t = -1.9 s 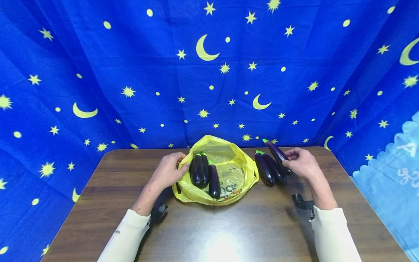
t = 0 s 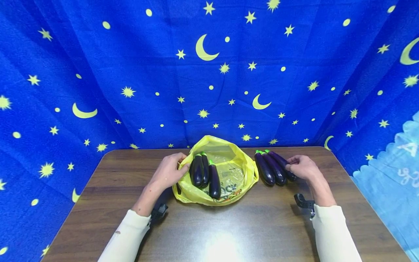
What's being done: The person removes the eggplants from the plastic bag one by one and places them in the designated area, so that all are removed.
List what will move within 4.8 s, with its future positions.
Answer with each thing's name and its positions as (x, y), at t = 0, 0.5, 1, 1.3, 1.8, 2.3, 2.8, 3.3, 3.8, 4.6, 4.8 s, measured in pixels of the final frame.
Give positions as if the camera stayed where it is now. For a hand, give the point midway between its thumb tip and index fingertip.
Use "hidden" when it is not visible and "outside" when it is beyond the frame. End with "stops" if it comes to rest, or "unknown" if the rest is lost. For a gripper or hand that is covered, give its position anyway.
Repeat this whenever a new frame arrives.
right hand: (287, 165) (286, 166) (286, 166) (285, 165) (286, 159) (281, 154) (276, 153) (267, 154) (257, 158) (232, 169) (226, 172)

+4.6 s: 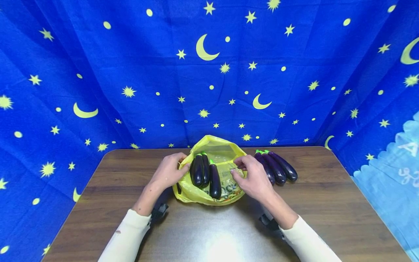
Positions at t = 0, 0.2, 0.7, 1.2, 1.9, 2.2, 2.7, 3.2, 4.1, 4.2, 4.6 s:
purple eggplant with green stem: (215, 180) (215, 180) (215, 180) (215, 180) (216, 180) (216, 180) (215, 179) (217, 178) (229, 166) (231, 164) (241, 158)
right hand: (232, 168) (226, 172) (220, 177) (215, 180) (214, 181) (215, 181) (215, 182) (218, 182) (230, 170) (232, 169) (242, 163)

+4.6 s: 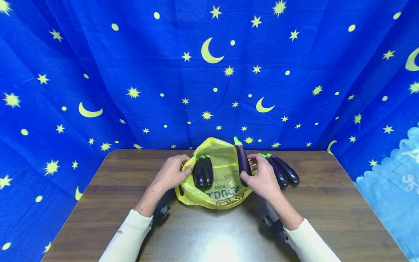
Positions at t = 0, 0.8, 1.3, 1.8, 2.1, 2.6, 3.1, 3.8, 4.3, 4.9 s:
purple eggplant with green stem: (244, 161) (262, 152) (270, 150) (275, 151) (279, 150) (287, 151) (288, 153) (291, 155) (293, 159) (291, 165)
right hand: (244, 165) (264, 157) (272, 155) (277, 155) (281, 155) (289, 156) (292, 158) (295, 159) (298, 161) (298, 166)

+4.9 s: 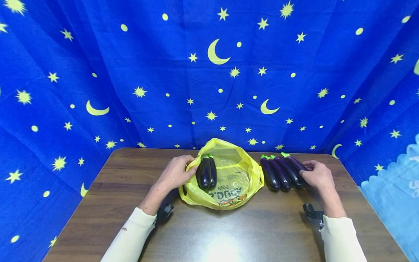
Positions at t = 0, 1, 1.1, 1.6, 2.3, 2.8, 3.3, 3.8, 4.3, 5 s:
right hand: (302, 169) (302, 170) (302, 170) (302, 165) (296, 159) (286, 158) (275, 159) (262, 162) (245, 166) (222, 175)

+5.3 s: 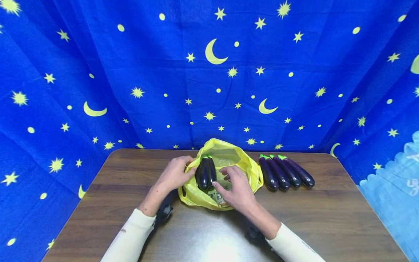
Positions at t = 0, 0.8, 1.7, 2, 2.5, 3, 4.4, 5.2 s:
purple eggplant with green stem: (204, 173) (204, 173) (205, 172) (206, 173) (209, 171) (215, 171) (249, 158) (276, 159)
right hand: (215, 178) (206, 177) (200, 177) (203, 177) (210, 175) (217, 175) (255, 166) (284, 166)

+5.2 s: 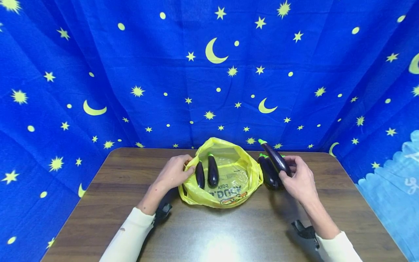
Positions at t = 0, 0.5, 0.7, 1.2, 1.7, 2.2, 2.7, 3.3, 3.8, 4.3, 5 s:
purple eggplant with green stem: (276, 158) (289, 155) (292, 154) (303, 154) (311, 156) (311, 160) (310, 165) (307, 168) stops
right hand: (283, 165) (296, 161) (301, 161) (311, 161) (318, 163) (319, 167) (319, 170) (316, 173) (315, 173) (317, 168) (311, 159)

